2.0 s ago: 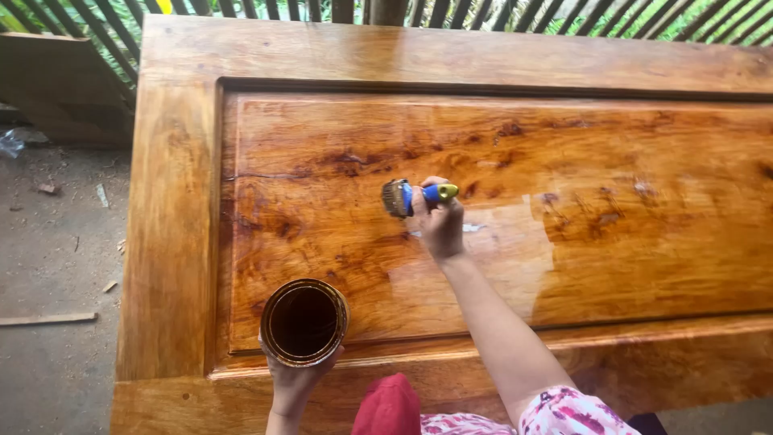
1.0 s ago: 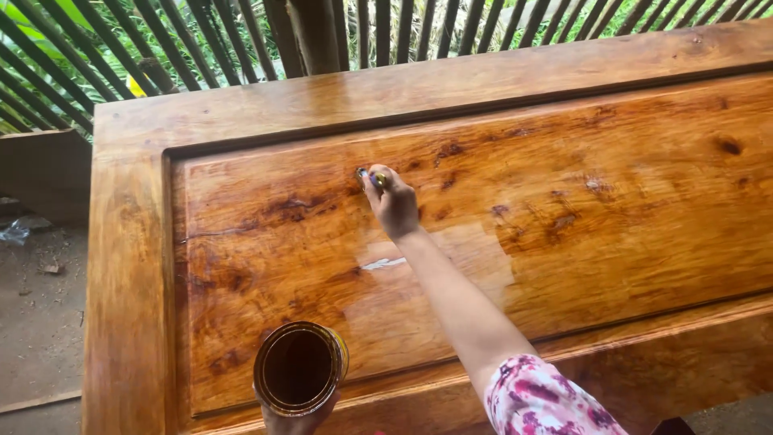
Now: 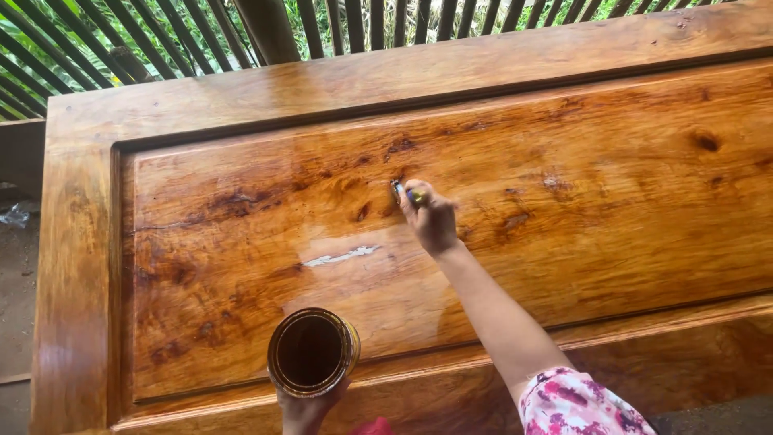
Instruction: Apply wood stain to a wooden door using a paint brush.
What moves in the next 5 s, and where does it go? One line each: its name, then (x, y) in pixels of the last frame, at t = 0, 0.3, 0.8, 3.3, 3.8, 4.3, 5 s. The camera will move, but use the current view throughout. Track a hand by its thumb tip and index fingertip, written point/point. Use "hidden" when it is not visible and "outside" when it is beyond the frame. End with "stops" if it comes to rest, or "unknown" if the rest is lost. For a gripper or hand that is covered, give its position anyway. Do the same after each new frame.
blue and yellow paint brush: (407, 192) (539, 178) (474, 192) (460, 136) (579, 106) (473, 181) (371, 246)
open can of wood stain: (313, 353) (324, 352) (350, 340) hidden hidden (349, 346) (305, 372)
left hand: (349, 377)/(303, 333) (359, 377)/(315, 335) (384, 367)/(343, 322) unknown
right hand: (406, 191)/(410, 189) (547, 169)/(554, 166) (469, 192)/(473, 195) (467, 143)/(467, 133) (579, 103)/(581, 101) (487, 167)/(489, 167) (374, 242)/(378, 240)

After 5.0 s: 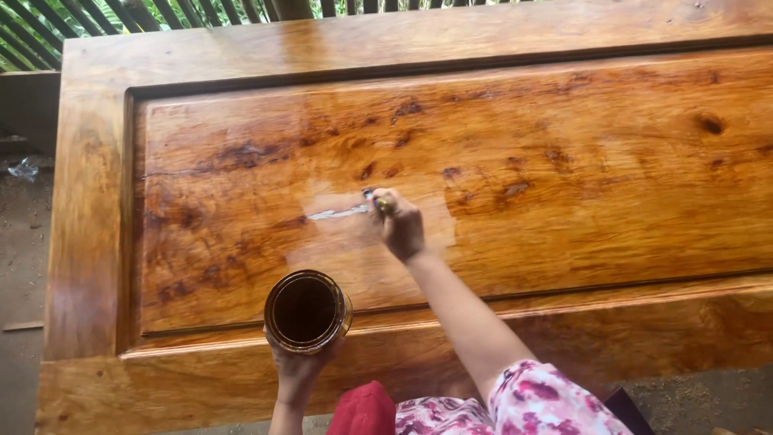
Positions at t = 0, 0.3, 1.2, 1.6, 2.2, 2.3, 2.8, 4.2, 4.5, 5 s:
blue and yellow paint brush: (377, 201) (476, 185) (265, 301) (271, 287) (258, 282) (262, 279) (327, 254) (390, 185) (261, 192) (353, 169)
open can of wood stain: (307, 312) (264, 319) (275, 293) (272, 286) (277, 283) (277, 283) (282, 278) (180, 287) (179, 296) (166, 285)
left hand: (340, 336)/(290, 302) (295, 344)/(234, 313) (291, 317)/(230, 280) (286, 308)/(226, 275) (288, 309)/(233, 272) (287, 310)/(233, 272) (292, 305)/(239, 267) (218, 310)/(144, 286) (220, 316)/(142, 297) (206, 306)/(133, 281)
right hand: (380, 196)/(384, 195) (485, 174)/(488, 174) (258, 300)/(259, 288) (266, 286)/(268, 279) (254, 286)/(260, 278) (256, 284)/(263, 276) (327, 247)/(335, 243) (378, 178)/(386, 177) (259, 190)/(264, 187) (354, 157)/(359, 160)

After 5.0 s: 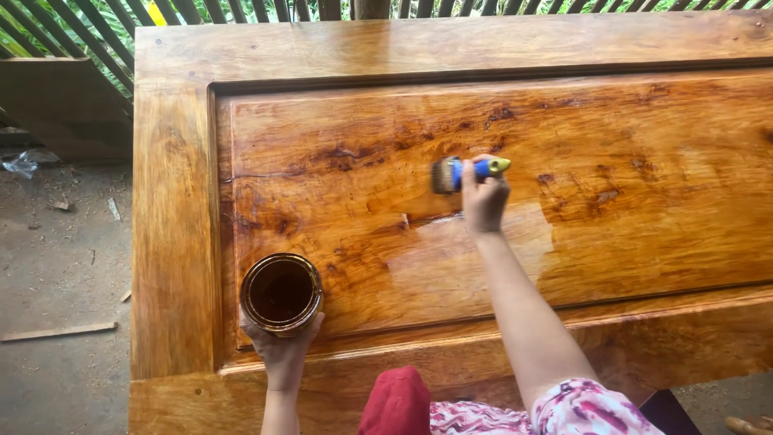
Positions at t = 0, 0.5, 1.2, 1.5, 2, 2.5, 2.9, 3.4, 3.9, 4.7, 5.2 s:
blue and yellow paint brush: (464, 173) (505, 157) (474, 175) (419, 210) (417, 221) (591, 197) (410, 224) (604, 175) (578, 179) (404, 226) (376, 173)
open can of wood stain: (281, 294) (271, 297) (263, 309) (274, 303) (278, 299) (270, 300) (287, 292) (283, 323) (333, 342) (315, 348) (233, 351)
left hand: (324, 315)/(248, 290) (314, 317)/(238, 291) (310, 329)/(247, 304) (318, 324)/(244, 298) (318, 320)/(245, 297) (268, 321)/(258, 287) (329, 311)/(263, 282) (310, 340)/(257, 310) (385, 340)/(314, 305) (356, 367)/(279, 354) (276, 371)/(194, 351)
right hand: (468, 161)/(470, 164) (510, 140)/(511, 147) (476, 162)/(478, 165) (433, 197)/(436, 197) (433, 207)/(438, 206) (589, 187)/(593, 188) (413, 221)/(417, 218) (595, 167)/(597, 170) (584, 173)/(585, 175) (408, 222)/(414, 216) (388, 162)/(394, 163)

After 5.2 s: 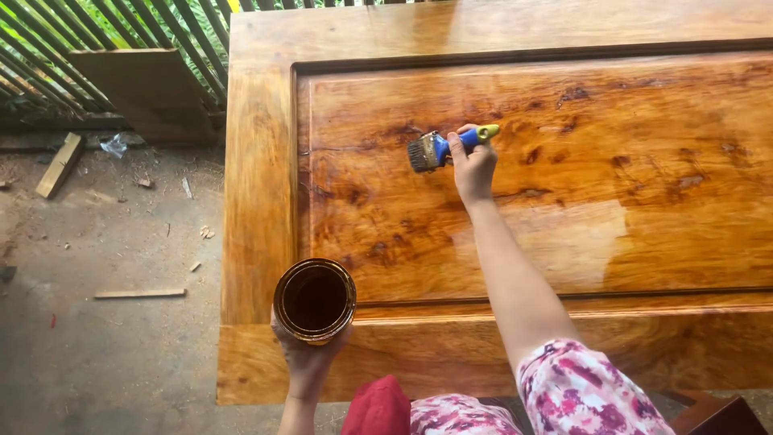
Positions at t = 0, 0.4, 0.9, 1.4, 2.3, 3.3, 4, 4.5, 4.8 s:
blue and yellow paint brush: (447, 146) (537, 131) (591, 185) (424, 236) (498, 250) (443, 302) (502, 276) (572, 229) (573, 223)
open can of wood stain: (314, 301) (298, 289) (295, 281) (308, 286) (347, 294) (431, 295) (438, 273) (420, 262) (403, 265)
left hand: (350, 324)/(283, 297) (330, 318)/(269, 281) (325, 311)/(277, 269) (339, 314)/(287, 274) (379, 326)/(316, 284) (437, 317)/(391, 282) (438, 303)/(399, 260) (432, 295)/(380, 256) (427, 299)/(368, 258)
right hand: (460, 135)/(465, 137) (539, 118)/(537, 124) (584, 173)/(589, 175) (431, 232)/(434, 231) (512, 244)/(512, 246) (431, 307)/(434, 294) (501, 268)/(507, 265) (610, 222)/(601, 225) (590, 216)/(591, 217)

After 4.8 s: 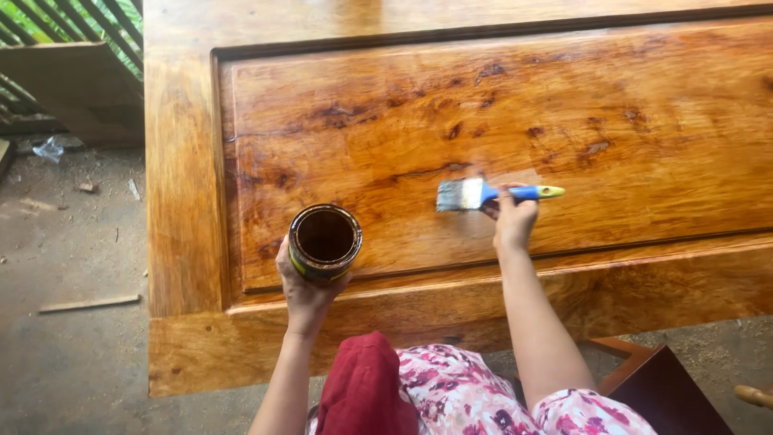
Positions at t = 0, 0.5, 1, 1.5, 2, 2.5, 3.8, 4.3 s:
blue and yellow paint brush: (492, 193) (587, 174) (423, 206) (602, 193) (425, 220) (584, 217) (343, 285) (496, 245)
open can of wood stain: (324, 242) (289, 248) (294, 243) (290, 251) (289, 252) (282, 263) (260, 283) (214, 300)
left hand: (349, 273)/(286, 237) (329, 275)/(275, 237) (330, 271)/(279, 236) (329, 281)/(283, 242) (327, 283)/(283, 244) (317, 291)/(263, 253) (299, 311)/(235, 278) (258, 318)/(181, 293)
right hand: (505, 186)/(507, 186) (581, 165)/(586, 167) (425, 205)/(427, 202) (597, 186)/(600, 189) (431, 216)/(434, 216) (571, 215)/(575, 217) (346, 287)/(347, 288) (494, 241)/(499, 241)

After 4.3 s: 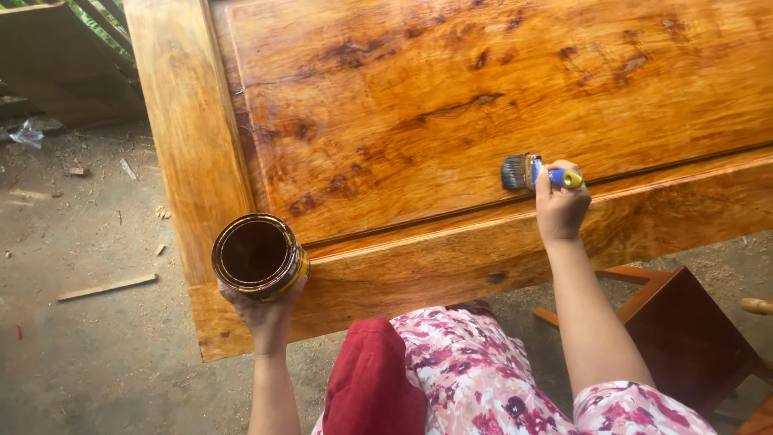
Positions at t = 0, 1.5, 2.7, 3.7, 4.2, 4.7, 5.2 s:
blue and yellow paint brush: (539, 174) (425, 95) (468, 70) (621, 73) (639, 105) (557, 124) (524, 96)
open can of wood stain: (258, 257) (215, 260) (220, 256) (313, 226) (363, 210) (390, 223) (306, 247)
left hand: (306, 272)/(224, 253) (260, 276)/(179, 261) (268, 271)/(194, 247) unknown
right hand: (537, 169)/(541, 169) (422, 91)/(429, 90) (473, 61)/(475, 57) (609, 75)/(607, 85) (657, 96)/(658, 99) (552, 121)/(557, 118) (515, 99)/(520, 93)

